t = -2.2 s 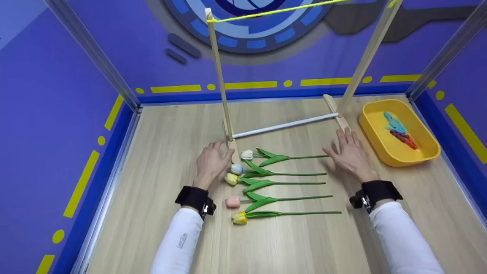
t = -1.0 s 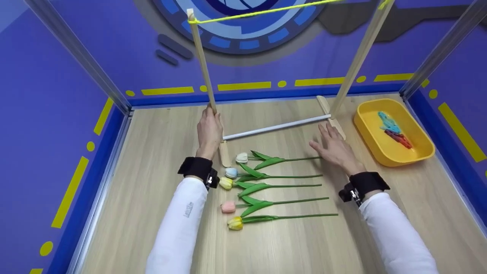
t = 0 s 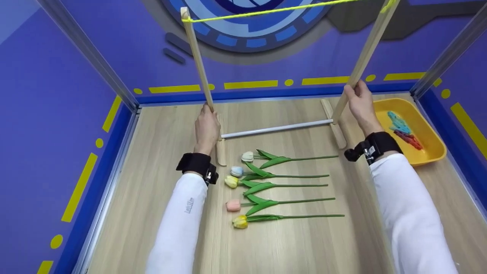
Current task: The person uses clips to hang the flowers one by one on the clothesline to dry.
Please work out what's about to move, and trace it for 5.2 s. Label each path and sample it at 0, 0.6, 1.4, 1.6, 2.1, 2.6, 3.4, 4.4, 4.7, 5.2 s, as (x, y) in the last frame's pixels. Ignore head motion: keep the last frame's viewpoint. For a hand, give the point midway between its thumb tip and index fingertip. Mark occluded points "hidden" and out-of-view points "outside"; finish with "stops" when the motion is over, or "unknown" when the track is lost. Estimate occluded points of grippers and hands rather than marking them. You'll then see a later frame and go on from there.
wooden clothesline rack with yellow string: (277, 129) (275, 132) (267, 136) stops
yellow plastic tray: (406, 132) (406, 132) (406, 132) (406, 132) (406, 132) (406, 132) (406, 132) (397, 135) (390, 138) (379, 144)
left hand: (217, 112) (214, 112) (204, 115) (202, 116) (201, 118) (202, 118) (195, 114) (193, 124) (196, 131) (205, 141)
right hand: (352, 84) (353, 91) (346, 98) (346, 99) (345, 100) (343, 103) (363, 122) (377, 148) (369, 150) (356, 157)

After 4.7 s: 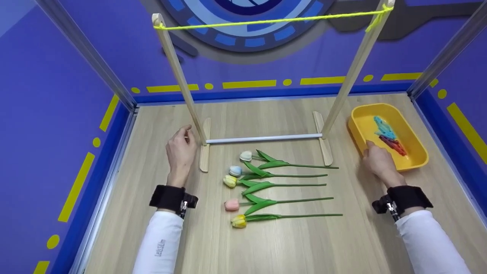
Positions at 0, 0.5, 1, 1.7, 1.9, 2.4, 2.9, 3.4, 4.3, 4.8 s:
yellow plastic tray: (387, 138) (377, 144) (375, 149) stops
bright red clothespin: (399, 148) (399, 148) (399, 148) hidden hidden hidden hidden (372, 157) (374, 154) (353, 144)
left hand: (194, 131) (203, 140) (216, 144) (266, 160) (276, 165) stops
right hand: (367, 149) (354, 157) (356, 156) (377, 148) (373, 151) (365, 156) (375, 158) (374, 168) (375, 163) (352, 139)

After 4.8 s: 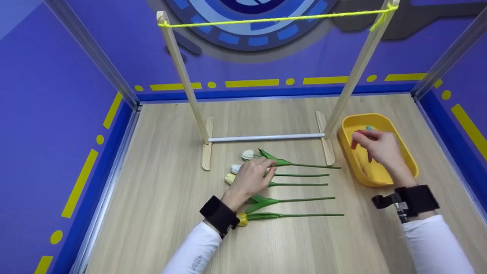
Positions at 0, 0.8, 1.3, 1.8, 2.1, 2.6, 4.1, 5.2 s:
bright red clothespin: (358, 139) (306, 155) (302, 158) (298, 155) (294, 153) (290, 162) (302, 160) (309, 164)
left hand: (279, 167) (299, 160) (304, 163) (298, 160) (291, 158) (286, 164) (282, 165) (287, 166)
right hand: (355, 139) (310, 151) (305, 153) (304, 154) (309, 155) (299, 164) (310, 164) (315, 169)

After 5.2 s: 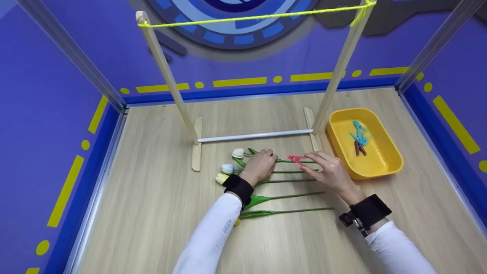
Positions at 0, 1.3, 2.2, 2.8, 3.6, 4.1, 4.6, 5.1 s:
white tulip: (274, 160) (264, 147) (240, 126) (206, 101) (188, 87) stops
bright red clothespin: (298, 160) (298, 160) (295, 161) (292, 160) (294, 158) (293, 156) (291, 157) (287, 151)
left hand: (278, 163) (269, 151) (248, 130) (214, 106) (198, 95) stops
right hand: (305, 165) (305, 166) (302, 167) (299, 166) (300, 165) (300, 162) (299, 162) (295, 155)

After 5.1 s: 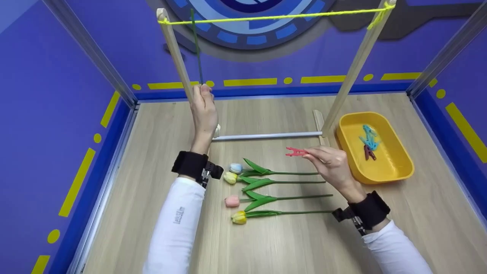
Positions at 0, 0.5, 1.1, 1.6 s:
bright red clothespin: (297, 152) (282, 124) (270, 67) (243, 25)
right hand: (305, 156) (292, 127) (281, 70) (255, 24)

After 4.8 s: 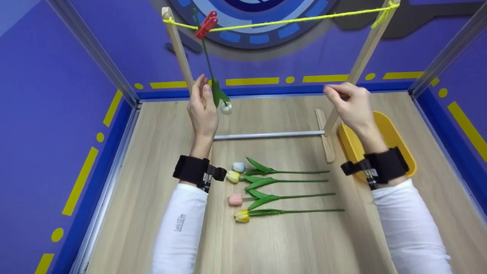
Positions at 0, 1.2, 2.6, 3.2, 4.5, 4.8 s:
dark maroon clothespin: hidden (370, 151) (370, 147) (368, 148) (310, 145) (299, 153)
left hand: (209, 84) (255, 116) (274, 142) (275, 148) (280, 158) (283, 158)
right hand: (326, 92) (372, 154) (370, 158) (367, 156) (313, 149) (302, 156)

